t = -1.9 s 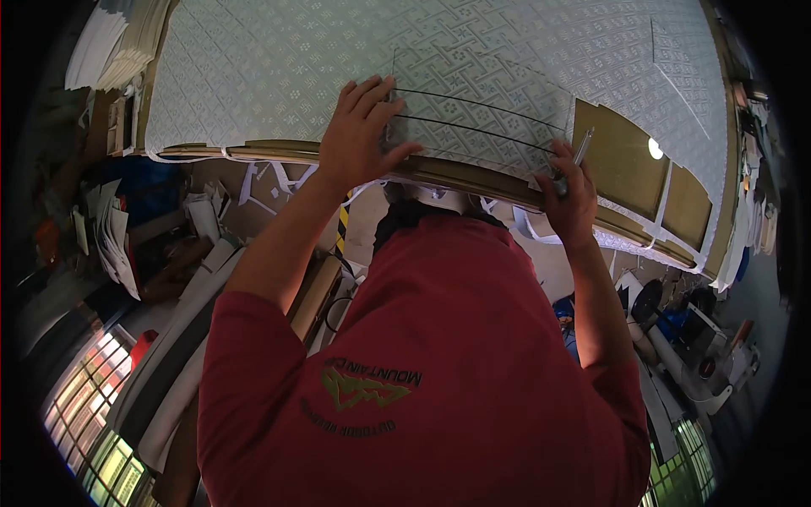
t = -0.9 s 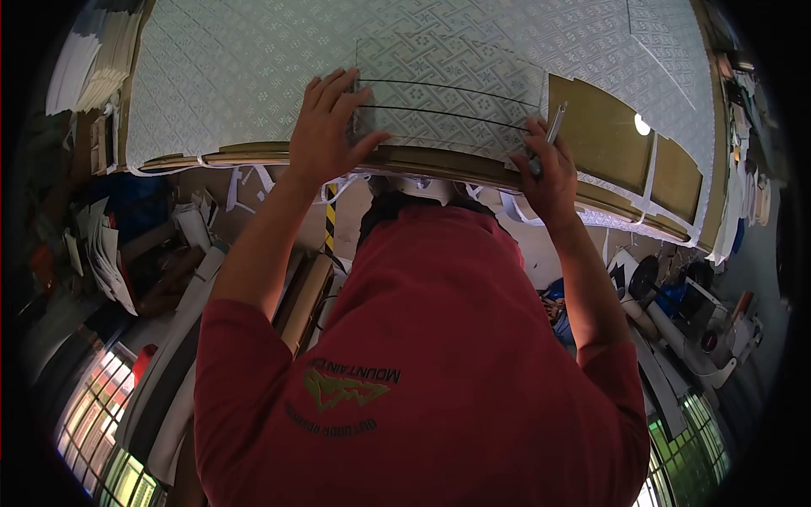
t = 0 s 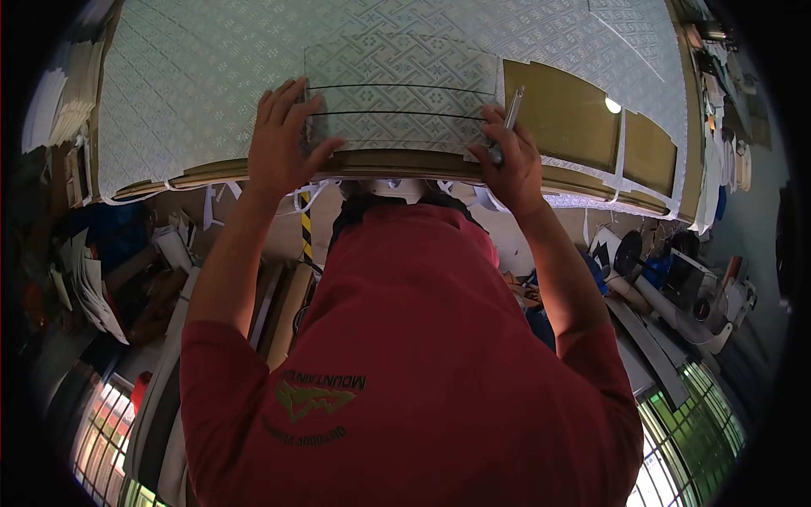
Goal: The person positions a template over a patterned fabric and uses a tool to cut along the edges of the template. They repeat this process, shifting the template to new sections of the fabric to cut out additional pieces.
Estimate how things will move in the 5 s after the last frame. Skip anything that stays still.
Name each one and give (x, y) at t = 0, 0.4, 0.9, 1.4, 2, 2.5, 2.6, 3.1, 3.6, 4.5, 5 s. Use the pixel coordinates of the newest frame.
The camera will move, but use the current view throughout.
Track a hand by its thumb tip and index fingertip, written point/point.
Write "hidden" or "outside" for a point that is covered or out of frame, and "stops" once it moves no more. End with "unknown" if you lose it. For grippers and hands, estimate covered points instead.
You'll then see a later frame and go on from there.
clear template with black lines: (400, 100) (400, 99) (401, 97) (401, 99) (401, 98) (398, 97) (398, 97) (412, 90) (426, 92) stops
metal cutting tool: (508, 123) (509, 121) (510, 122) (507, 122) (509, 120) (509, 120) (508, 119) (508, 118) (512, 120) (536, 158) (526, 148)
left hand: (337, 138)/(319, 98) (337, 138)/(318, 98) (337, 139)/(317, 99) (338, 138)/(318, 100) (338, 138)/(317, 102) (324, 128)/(318, 100) (322, 125)/(323, 100) (360, 116)/(460, 119) (402, 96)/(458, 120) (352, 120)/(463, 117) (354, 126)/(465, 118)
right hand: (473, 146)/(486, 129) (474, 147)/(486, 129) (475, 144)/(486, 129) (475, 146)/(487, 131) (475, 145)/(485, 129) (476, 145)/(487, 130) (475, 145)/(488, 129) (478, 148)/(491, 130) (488, 148)/(496, 131) (527, 163)/(529, 152) (518, 155)/(519, 144)

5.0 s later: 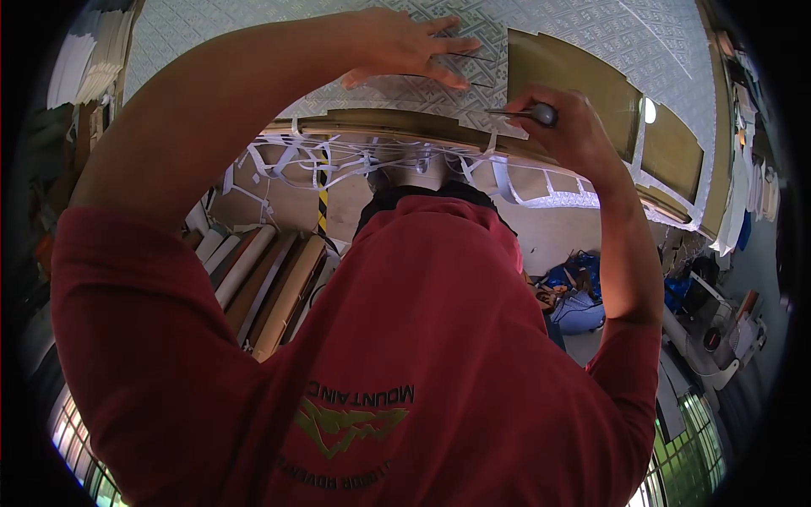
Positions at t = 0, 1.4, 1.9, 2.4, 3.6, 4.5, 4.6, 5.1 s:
clear template with black lines: (418, 57) (418, 58) (414, 54) (416, 60) (406, 59) (400, 60) (403, 60) (412, 53)
metal cutting tool: (523, 113) (335, 101) (354, 118) (516, 152) (512, 87) (541, 38) (543, 28) (514, 18)
left hand: (347, 84)/(464, 84) (381, 64)/(456, 82) (349, 73)/(456, 88) (356, 72)/(457, 84) (353, 70)/(461, 86) (387, 70)/(463, 83) (403, 59)/(462, 82) (411, 64)/(455, 84)
right hand: (514, 120)/(515, 108) (320, 106)/(317, 98) (342, 121)/(335, 111) (502, 150)/(507, 137) (503, 79)/(513, 80) (533, 37)/(534, 28) (536, 30)/(533, 22) (510, 21)/(506, 16)

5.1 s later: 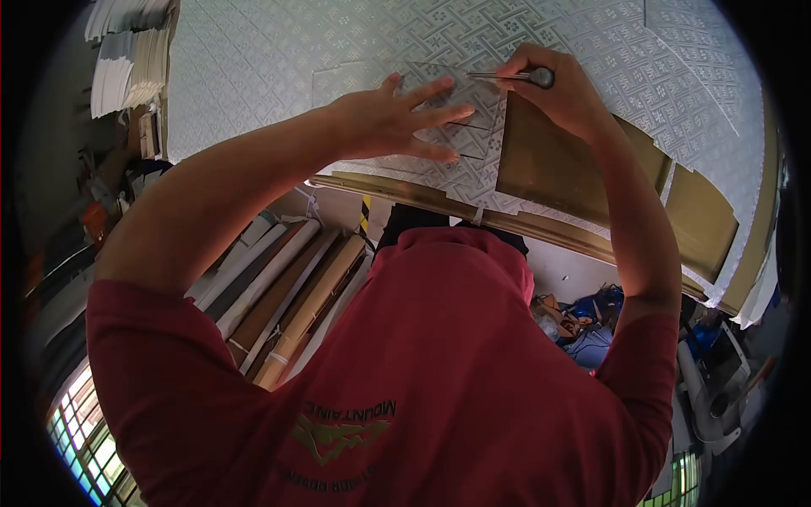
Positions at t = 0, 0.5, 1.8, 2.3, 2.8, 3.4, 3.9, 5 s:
clear template with black lines: (405, 119) (404, 120) (386, 116) (395, 123) (395, 118) (399, 121) (396, 127) (400, 120)
metal cutting tool: (513, 77) (509, 75) (477, 103) (501, 66) (431, 46) (357, 48) (337, 32) (336, 47)
left hand: (404, 131)/(449, 150) (404, 131)/(449, 150) (394, 150)/(445, 155) (415, 141)/(452, 158) (410, 141)/(448, 158) (446, 149)/(477, 143) (420, 152)/(457, 163) (448, 160)/(481, 130)
right hand: (507, 82)/(504, 74) (500, 82)/(502, 73) (465, 97)/(477, 96) (492, 76)/(490, 64) (427, 54)/(425, 44) (354, 59)/(352, 50) (343, 45)/(337, 39) (334, 57)/(331, 49)

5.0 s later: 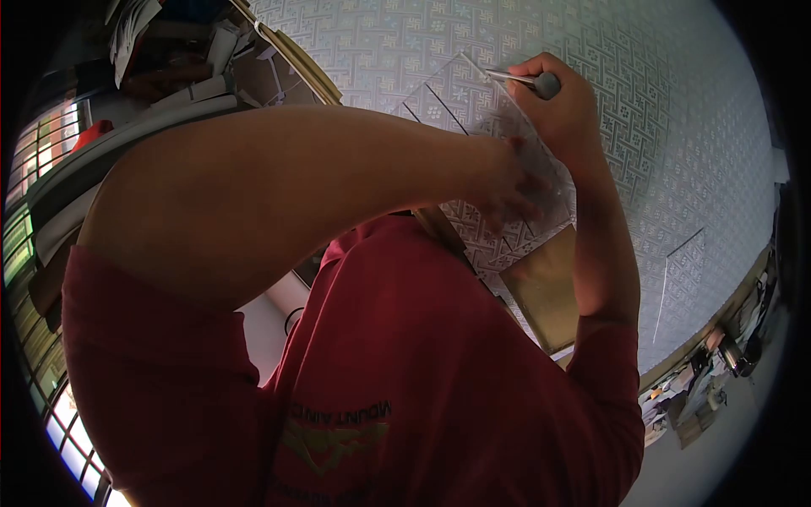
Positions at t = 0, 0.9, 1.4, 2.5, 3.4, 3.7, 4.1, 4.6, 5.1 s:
clear template with black lines: (479, 160) (479, 158) (480, 156) (470, 178) (483, 175) (486, 180) (434, 78) outside outside
metal cutting tool: (523, 79) (503, 72) (497, 64) (384, 98) (586, 270) (534, 261) (496, 193) (487, 188) (508, 212)
patterned fabric panel: hidden hidden hidden hidden hidden hidden (483, 158) (466, 159) (472, 152)
left hand: (492, 231)/(527, 226) (493, 234)/(534, 223) (482, 232)/(527, 225) (478, 236)/(532, 231) (447, 144)/(510, 148) (453, 198)/(500, 170) (432, 109)/(462, 78) outside (374, 169)/(390, 163)
right hand: (512, 84)/(516, 73) (491, 72)/(498, 63) (484, 66)/(490, 56) (393, 111)/(383, 104) (571, 263)/(580, 254) (511, 264)/(524, 257) (468, 199)/(478, 184) (446, 198)/(470, 174) (468, 222)/(483, 202)

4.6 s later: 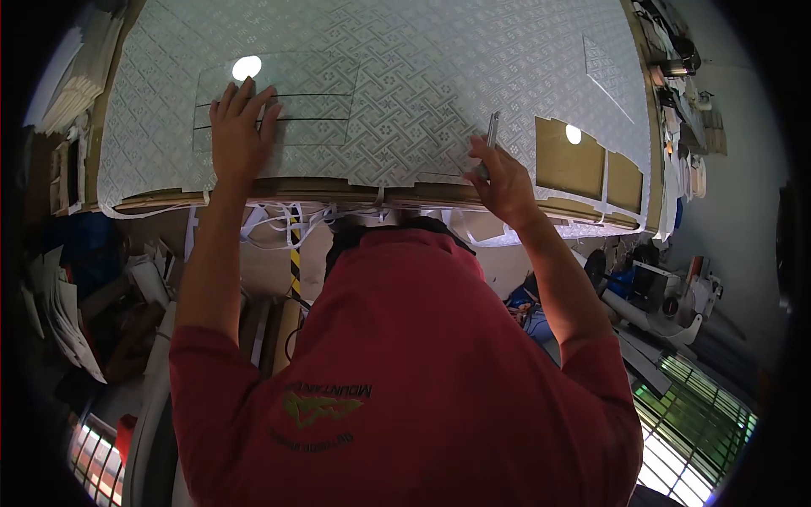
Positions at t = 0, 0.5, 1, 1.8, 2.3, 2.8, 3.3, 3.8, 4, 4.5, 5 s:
clear template with black lines: (272, 108) (277, 106) (277, 106) (277, 106) (270, 109) (278, 107) (279, 123) (278, 102) (280, 106) (277, 109) (287, 112)
metal cutting tool: (489, 142) (517, 139) (661, 101) (570, 123) (471, 123) (466, 121) (466, 124) (467, 122) (470, 122) (478, 127) (406, 127)
patterned fabric panel: (459, 141) (478, 122) (619, 69) (606, 78) stops
left hand: (275, 109)/(270, 87) (470, 170)/(475, 157) (693, 370)/(695, 355) (585, 236)/(582, 228) (252, 133)/(239, 104) (211, 128)/(195, 108) (211, 124)/(199, 105) (213, 126)/(198, 106) (220, 136)/(204, 106) (229, 155)/(213, 111) (231, 153)/(217, 109)
right hand: (471, 174)/(476, 143) (504, 168)/(503, 147) (649, 108)/(650, 97) (551, 129)/(557, 120) (439, 128)/(450, 117) (438, 130)/(448, 118) (435, 130)/(449, 119) (436, 130)/(448, 119) (440, 130)/(452, 119) (451, 134)/(460, 122) (375, 150)/(381, 134)

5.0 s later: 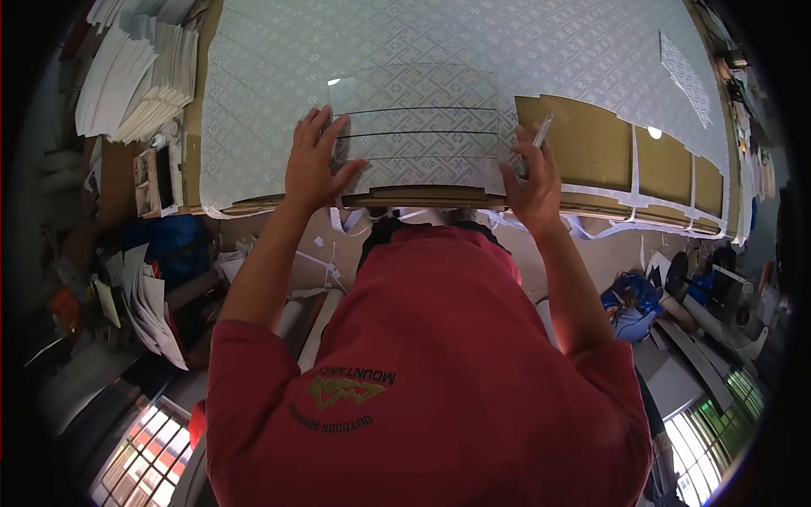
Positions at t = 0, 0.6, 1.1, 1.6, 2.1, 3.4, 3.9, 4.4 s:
clear template with black lines: (416, 122) (425, 130) (428, 136) stops
metal cutting tool: (537, 142) (529, 153) (530, 158) (533, 159) (521, 155) stops
left hand: (362, 160)/(345, 118) (366, 170)/(354, 127) (368, 178)/(355, 136) stops
right hand: (508, 162)/(516, 148) (493, 176)/(508, 158) (491, 179)/(508, 159) (491, 179)/(509, 159) (487, 179)/(499, 160) stops

